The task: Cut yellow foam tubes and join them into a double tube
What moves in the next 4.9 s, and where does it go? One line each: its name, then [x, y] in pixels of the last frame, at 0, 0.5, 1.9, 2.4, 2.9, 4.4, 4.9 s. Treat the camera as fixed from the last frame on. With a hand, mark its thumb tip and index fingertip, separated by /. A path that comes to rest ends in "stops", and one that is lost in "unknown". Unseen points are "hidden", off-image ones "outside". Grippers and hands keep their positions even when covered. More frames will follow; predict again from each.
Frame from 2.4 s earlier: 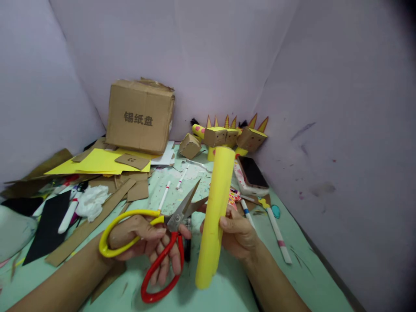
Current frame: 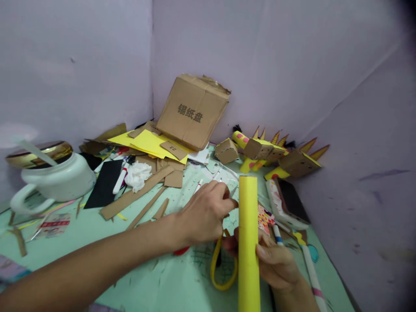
red and yellow scissors: [220, 241] [220, 241] [220, 241] [220, 241] [220, 241] [215, 195] [217, 212]
yellow foam tube: [250, 245] [247, 245] [258, 242] [258, 241] hidden [261, 217] [276, 212]
thin cardboard strips: [147, 208] [147, 208] [156, 198] [149, 192] hidden hidden [158, 196]
left hand: [222, 214]/[229, 213] [221, 184]/[222, 187] [171, 226]/[178, 219] [138, 224]/[149, 208] [170, 175]/[170, 172] [214, 203]/[217, 195] [196, 220]/[221, 207]

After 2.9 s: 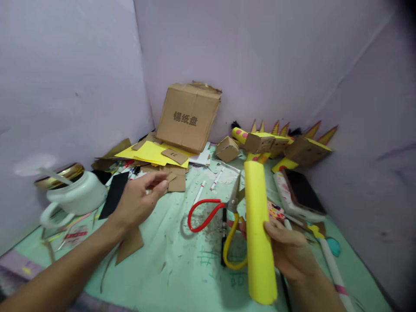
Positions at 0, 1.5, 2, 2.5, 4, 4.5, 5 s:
red and yellow scissors: [232, 206] [213, 195] [219, 212] hidden [219, 222] stops
yellow foam tube: hidden [262, 211] [277, 205] [261, 206] [253, 209] stops
left hand: [167, 181]/[168, 178] [211, 202]/[215, 195] [197, 221]/[219, 206] unknown

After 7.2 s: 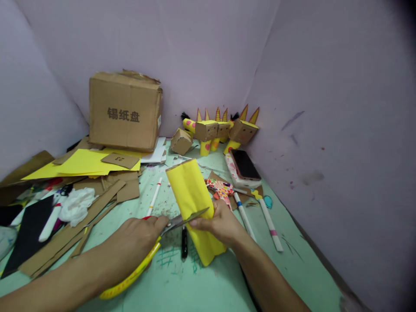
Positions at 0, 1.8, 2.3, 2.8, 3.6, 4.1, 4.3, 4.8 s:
red and yellow scissors: [166, 228] hidden hidden [164, 225] [163, 229] [159, 211] [157, 204] [128, 183]
yellow foam tube: [196, 211] [179, 213] [183, 214] [185, 212] [185, 219] [193, 246] [198, 230] [202, 220]
right hand: [188, 226]/[188, 219] [186, 213]/[192, 224] [187, 211]/[191, 222] [189, 211]/[193, 220] [185, 217]/[190, 223] [182, 220]/[187, 226] [193, 204]/[193, 210] [202, 197]/[201, 190]

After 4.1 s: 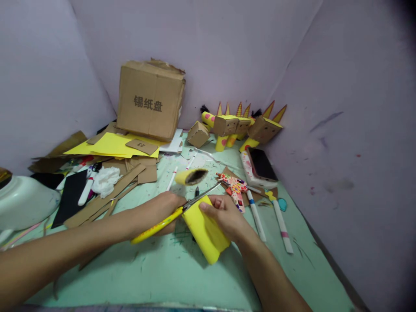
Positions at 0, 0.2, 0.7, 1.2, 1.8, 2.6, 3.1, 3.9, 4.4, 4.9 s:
red and yellow scissors: [176, 194] [175, 188] [149, 167] stops
yellow foam tube: [206, 230] [211, 217] [216, 209] [226, 194] [214, 199] [218, 193] [194, 195] [197, 200] [197, 203] [195, 204]
short yellow foam tube: [190, 177] [190, 177] [190, 177] [190, 154] [155, 174] [143, 169] [178, 198] [177, 198] [177, 201] [175, 203]
black pen: [196, 192] [196, 192] [196, 192] [196, 192] [196, 192] [209, 206] [219, 215] stops
right hand: [197, 205]/[201, 212] [209, 193]/[207, 199] [218, 187]/[216, 181] [217, 188]/[220, 175] [207, 208]/[204, 192] [227, 204]/[223, 195] [186, 203]/[191, 180] [188, 216]/[191, 195] [188, 217]/[189, 198] [188, 216]/[188, 201]

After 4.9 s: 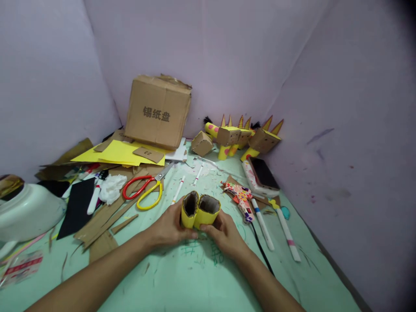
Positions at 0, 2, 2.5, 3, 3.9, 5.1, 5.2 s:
white marker with orange band: [178, 190] hidden [304, 228] [295, 235] stops
white marker with pink band: [198, 175] hidden [310, 233] [302, 239] stops

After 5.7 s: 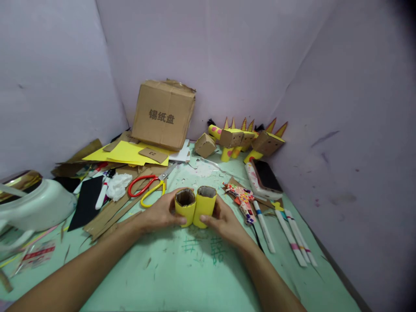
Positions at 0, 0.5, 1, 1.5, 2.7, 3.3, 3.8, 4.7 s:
left hand: [189, 222]/[195, 191] [188, 194]/[192, 193] [188, 195]/[193, 194] [191, 199]/[195, 195] [194, 231]/[197, 210] [192, 209]/[195, 194] [197, 228]/[195, 205] [193, 216]/[194, 196]
right hand: [200, 216]/[201, 195] [202, 207]/[196, 198] [201, 203]/[194, 201] [202, 206]/[197, 198] [194, 222]/[195, 208] [196, 214]/[195, 200] [189, 227]/[194, 205] [189, 224]/[195, 204]

